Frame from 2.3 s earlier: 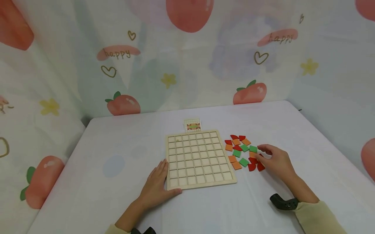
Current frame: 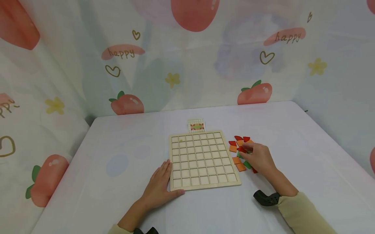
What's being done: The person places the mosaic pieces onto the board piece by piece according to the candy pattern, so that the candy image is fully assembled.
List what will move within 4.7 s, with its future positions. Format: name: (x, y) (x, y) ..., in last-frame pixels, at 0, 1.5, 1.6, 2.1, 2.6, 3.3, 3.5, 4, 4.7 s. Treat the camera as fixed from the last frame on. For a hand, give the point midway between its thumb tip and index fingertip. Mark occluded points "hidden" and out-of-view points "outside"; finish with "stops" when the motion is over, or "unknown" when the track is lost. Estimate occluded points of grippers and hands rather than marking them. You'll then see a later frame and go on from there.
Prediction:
red quarter-circle mosaic piece: (244, 148) (223, 146) stops
right hand: (247, 149) (227, 145) (227, 145) (229, 145) (228, 145) (243, 143) (248, 142) (255, 139) (256, 140)

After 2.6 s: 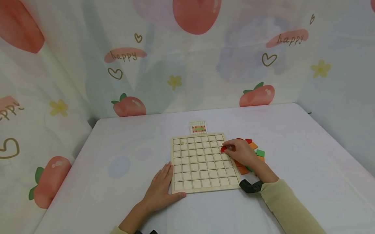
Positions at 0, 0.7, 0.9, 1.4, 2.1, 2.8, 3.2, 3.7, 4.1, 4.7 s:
orange square mosaic piece: (254, 146) (254, 146) (254, 146) (254, 146) (253, 145) (255, 144) (255, 144) (248, 144) (241, 146) (232, 149)
right hand: (230, 148) (245, 146) (250, 145) (258, 141) (258, 142) (262, 143) (261, 142) (253, 143) (246, 145) (238, 149)

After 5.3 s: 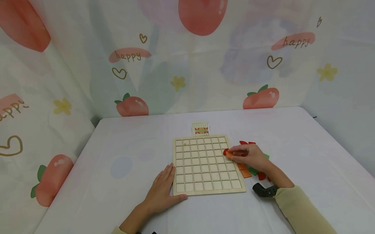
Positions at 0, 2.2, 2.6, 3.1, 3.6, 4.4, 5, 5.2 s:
red quarter-circle mosaic piece: (251, 143) (251, 143) (251, 143) (251, 143) (252, 144) (253, 144) (248, 146) (244, 149)
right hand: (236, 154) (239, 154) (245, 148) (252, 144) (255, 143) (258, 143) (252, 145) (249, 148)

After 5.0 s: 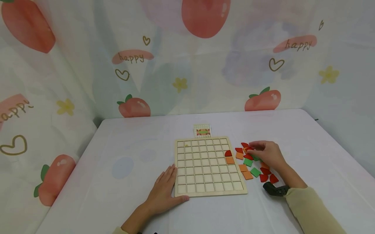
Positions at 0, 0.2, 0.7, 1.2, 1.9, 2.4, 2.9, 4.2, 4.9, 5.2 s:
red quarter-circle mosaic piece: (250, 148) (246, 150) (239, 157) (235, 163) (234, 167) stops
right hand: (254, 147) (251, 150) (244, 156) (241, 162) (239, 166) (241, 165) (239, 166) (243, 160) (249, 146) (251, 143)

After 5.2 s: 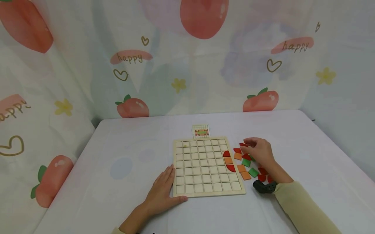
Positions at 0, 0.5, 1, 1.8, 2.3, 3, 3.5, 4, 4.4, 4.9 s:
red quarter-circle mosaic piece: (243, 145) (243, 144) (242, 144) (243, 144) (240, 143) (229, 148) (222, 151) (219, 152) stops
right hand: (249, 144) (248, 143) (248, 143) (249, 143) (246, 142) (235, 146) (227, 149) (224, 151) stops

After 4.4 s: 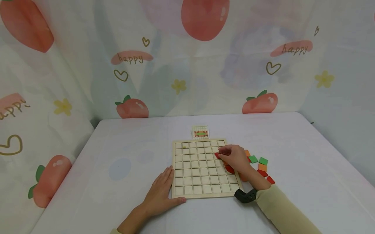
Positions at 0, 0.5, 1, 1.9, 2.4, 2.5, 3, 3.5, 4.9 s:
right hand: (225, 152) (224, 153) (223, 153) (222, 154) (234, 151) (237, 151) (249, 151) (256, 156) (261, 155)

